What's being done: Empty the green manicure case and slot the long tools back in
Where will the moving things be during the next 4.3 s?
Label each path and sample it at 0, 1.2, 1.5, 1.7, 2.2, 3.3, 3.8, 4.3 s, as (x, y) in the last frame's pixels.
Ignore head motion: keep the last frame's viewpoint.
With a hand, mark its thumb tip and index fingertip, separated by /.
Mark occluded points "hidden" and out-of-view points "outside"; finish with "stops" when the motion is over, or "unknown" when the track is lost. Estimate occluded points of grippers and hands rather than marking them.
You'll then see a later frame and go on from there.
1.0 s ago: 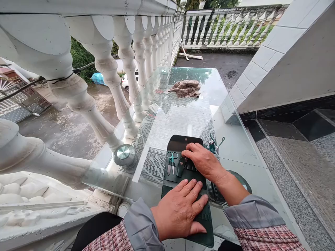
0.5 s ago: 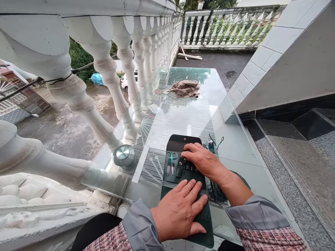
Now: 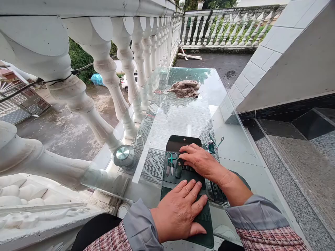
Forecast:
green manicure case: (185, 186) (186, 189) (182, 189) (181, 188) stops
green nail clipper: (181, 161) (183, 155) (197, 152) (205, 151) (200, 151) (202, 148) stops
small green scissors: (171, 161) (171, 161) (171, 161) (171, 161) (171, 161) (165, 166) (167, 163) (167, 161)
left hand: (210, 237)/(206, 197) (211, 239)/(208, 199) (209, 237)/(205, 197) (207, 235)/(203, 196) (207, 236)/(202, 196) (205, 244)/(202, 201) stops
right hand: (185, 161)/(180, 162) (186, 143)/(188, 142) unknown

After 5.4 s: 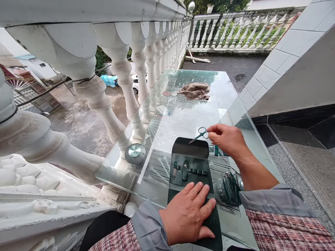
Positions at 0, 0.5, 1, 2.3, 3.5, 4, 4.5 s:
small green scissors: (199, 135) (215, 142) hidden (209, 145) stops
left hand: (220, 241)/(215, 200) (219, 238)/(213, 198) (218, 237)/(212, 197) (220, 241)/(212, 197) (219, 237)/(216, 195) (217, 237)/(213, 201) (221, 232)/(219, 204)
right hand: (210, 135)/(206, 132) (224, 141)/(220, 141) (204, 132)/(201, 132) (176, 162)/(174, 163) (176, 168)/(176, 161) (172, 154)/(176, 158) (167, 155)/(167, 153)

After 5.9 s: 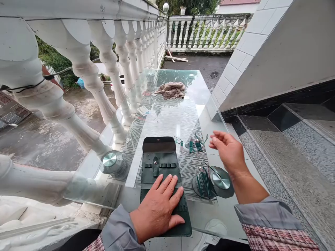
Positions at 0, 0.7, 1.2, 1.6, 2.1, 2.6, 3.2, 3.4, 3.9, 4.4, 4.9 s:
long thin green manicure tool: (214, 172) hidden hidden (213, 171) (212, 175) (212, 177) (197, 184) (198, 186) (192, 194) (190, 201) (194, 233)
right hand: (211, 138)/(212, 133) (203, 157)/(197, 156) (202, 156)/(191, 154) (219, 163)/(218, 166) (218, 169)/(218, 175) (211, 173)/(208, 159) (195, 192)/(192, 167) (195, 187)/(194, 169) (189, 198)/(189, 191) (193, 199)/(191, 201) (201, 236)/(189, 232)

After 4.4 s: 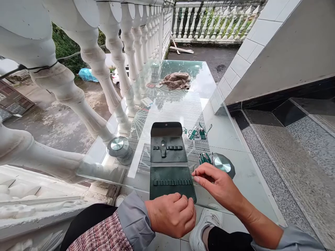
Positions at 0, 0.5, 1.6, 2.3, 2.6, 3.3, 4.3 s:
long thin green manicure tool: (194, 177) (196, 203) (193, 198) (191, 184) (189, 183) stops
left hand: (193, 222)/(195, 212) (187, 213)/(184, 208) (184, 209)/(184, 204) (184, 210)/(183, 204) (185, 209)/(183, 205) (185, 209)/(183, 206) (183, 211)/(180, 208)
right hand: (197, 176)/(194, 179) (202, 206)/(191, 204) (195, 195)/(199, 201) (195, 183)/(199, 190) (192, 188)/(196, 196) (190, 176)/(195, 183) (192, 166)/(192, 173)

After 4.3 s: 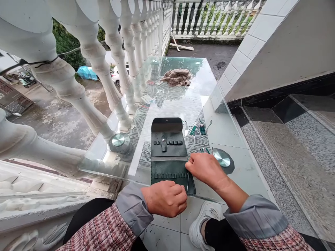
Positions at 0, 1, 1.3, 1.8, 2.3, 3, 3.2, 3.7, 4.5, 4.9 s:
long thin green manicure tool: (188, 178) (190, 177) (189, 179) (194, 155) (189, 174) (194, 174) (201, 165) (192, 167) (191, 168) (190, 169)
left hand: (184, 203)/(181, 200) (183, 203)/(181, 200) (183, 204)/(181, 200) (186, 204)/(184, 199) (194, 177)/(186, 179) (190, 196)/(196, 189) (189, 202)/(194, 197) (190, 207)/(193, 198) (190, 206)/(191, 199) (190, 206)/(190, 200)
right hand: (192, 161)/(192, 167) (199, 160)/(193, 164) (197, 167)/(195, 173) (205, 143)/(202, 152) (196, 170)/(192, 177) (192, 185)/(190, 177) (197, 169)/(195, 168) (190, 161)/(193, 164) (190, 166)/(195, 172) (188, 159)/(193, 167)

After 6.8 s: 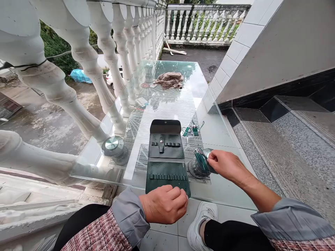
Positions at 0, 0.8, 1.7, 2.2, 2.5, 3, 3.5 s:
slim green steel-tipped manicure tool: (205, 158) (208, 153) (183, 167) stops
right hand: (212, 160)/(213, 165) (214, 159)/(214, 161) (181, 160)/(185, 164) (179, 160)/(179, 158) (179, 159)/(180, 155) (180, 160)/(180, 157) (180, 158)/(182, 163)

